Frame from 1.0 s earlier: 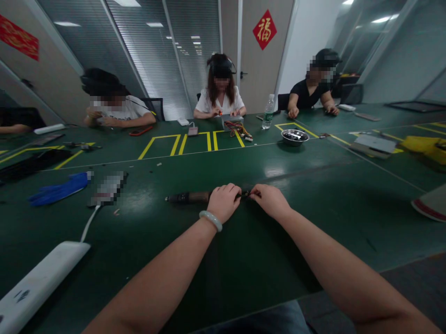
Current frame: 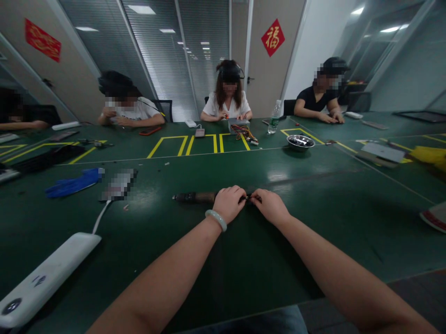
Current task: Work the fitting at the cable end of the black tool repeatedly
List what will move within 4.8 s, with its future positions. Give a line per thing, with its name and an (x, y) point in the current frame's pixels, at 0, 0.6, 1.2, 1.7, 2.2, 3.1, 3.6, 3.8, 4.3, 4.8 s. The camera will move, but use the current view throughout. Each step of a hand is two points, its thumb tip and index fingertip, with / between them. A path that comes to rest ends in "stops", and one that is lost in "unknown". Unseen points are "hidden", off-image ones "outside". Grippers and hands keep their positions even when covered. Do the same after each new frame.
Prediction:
black electric screwdriver with cable: (211, 198) (211, 197) (244, 189) (284, 186) (333, 181) (333, 181) (333, 180) (334, 180) (293, 169) (197, 209)
left hand: (245, 200)/(245, 198) (244, 202)/(247, 191) (240, 216)/(248, 198) (243, 222)/(245, 203) (217, 196)/(215, 187) (120, 178)/(120, 174) (231, 204)/(232, 189) (241, 210)/(237, 191) (241, 201)/(234, 178) (231, 198)/(228, 177)
right hand: (253, 199)/(252, 199) (252, 197)/(249, 195) (279, 186)/(276, 189) unknown

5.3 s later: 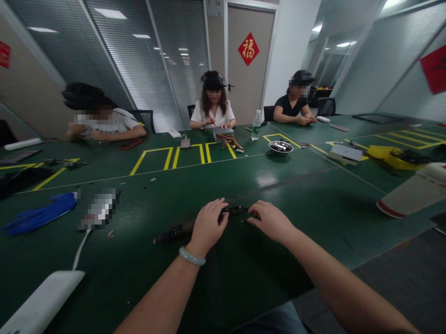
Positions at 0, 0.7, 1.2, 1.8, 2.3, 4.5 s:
black electric screwdriver with cable: (194, 225) (195, 230) (194, 229) (195, 230) (194, 230) (312, 190)
left hand: (226, 214)/(229, 206) (231, 223)/(231, 218) (233, 220)/(233, 218) (234, 221)/(233, 219) (233, 221)/(232, 219) (226, 219)/(222, 204)
right hand: (247, 220)/(247, 214) (252, 197)/(249, 196) (245, 216)/(243, 215) (243, 217)/(242, 218) (243, 217)/(241, 217) (315, 200)/(321, 195)

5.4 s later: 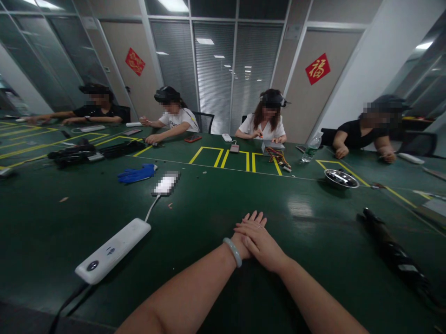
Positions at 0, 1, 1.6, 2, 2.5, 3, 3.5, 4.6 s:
black electric screwdriver with cable: (387, 244) (369, 233) (241, 218) (241, 221) (244, 222) (246, 222) (246, 222) (241, 221)
left hand: (260, 238)/(267, 221) (270, 229)/(270, 215) (270, 228)/(279, 215) (269, 222)/(275, 212) (274, 234)/(279, 228) stops
right hand: (245, 240)/(235, 231) (370, 241)/(388, 245) (264, 227)/(259, 218) (267, 233)/(264, 215) (292, 245)/(292, 245) (291, 229)/(288, 227) (289, 233)/(288, 233) (285, 230)/(280, 229)

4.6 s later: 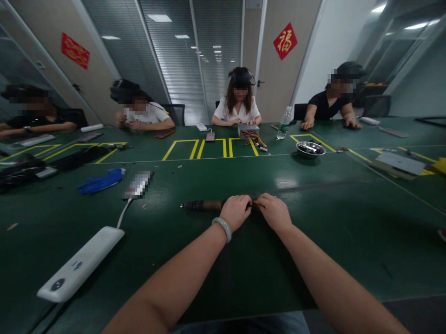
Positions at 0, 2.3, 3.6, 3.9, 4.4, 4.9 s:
black electric screwdriver with cable: (218, 205) (323, 205) stops
left hand: (250, 207)/(250, 204) (237, 216)/(240, 200) (236, 214)/(239, 198) (238, 212)/(240, 197) (238, 207)/(238, 195) (237, 207)/(237, 195)
right hand: (259, 204)/(255, 204) (218, 217)/(211, 209) (220, 216)/(212, 206) (237, 205)/(233, 192) (327, 213)/(342, 207) (323, 212)/(337, 211)

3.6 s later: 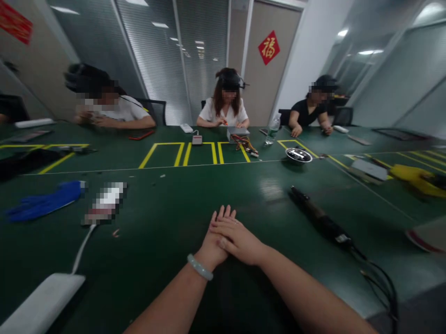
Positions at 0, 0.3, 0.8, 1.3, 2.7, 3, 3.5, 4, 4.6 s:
black electric screwdriver with cable: (319, 215) (319, 215) (318, 215) (318, 215) (221, 226) (224, 225) (224, 225) (223, 224) (226, 222)
left hand: (233, 232)/(236, 213) (237, 231)/(237, 213) (239, 228)/(236, 212) (237, 228)/(235, 212) (247, 238)/(243, 218) (249, 237)/(246, 217) (250, 237)/(248, 219) (250, 236)/(248, 216) (265, 236)/(267, 224)
right hand: (220, 243)/(210, 230) (239, 227)/(232, 210) (327, 227)/(337, 219) (321, 225)/(332, 222) (303, 267)/(301, 244) outside outside unknown

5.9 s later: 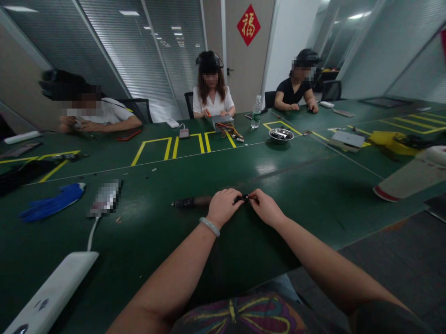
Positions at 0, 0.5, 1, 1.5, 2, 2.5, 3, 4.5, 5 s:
black electric screwdriver with cable: (209, 200) (210, 200) (209, 200) (209, 200) (210, 200) (267, 191) (314, 183) (311, 181) (261, 180)
left hand: (244, 202)/(242, 198) (244, 201)/(242, 198) (243, 201)/(241, 199) (241, 201)/(241, 197) (241, 201)/(243, 192) (237, 199)/(241, 188) (230, 212)/(227, 194) (225, 210)/(224, 195) (228, 211)/(218, 185)

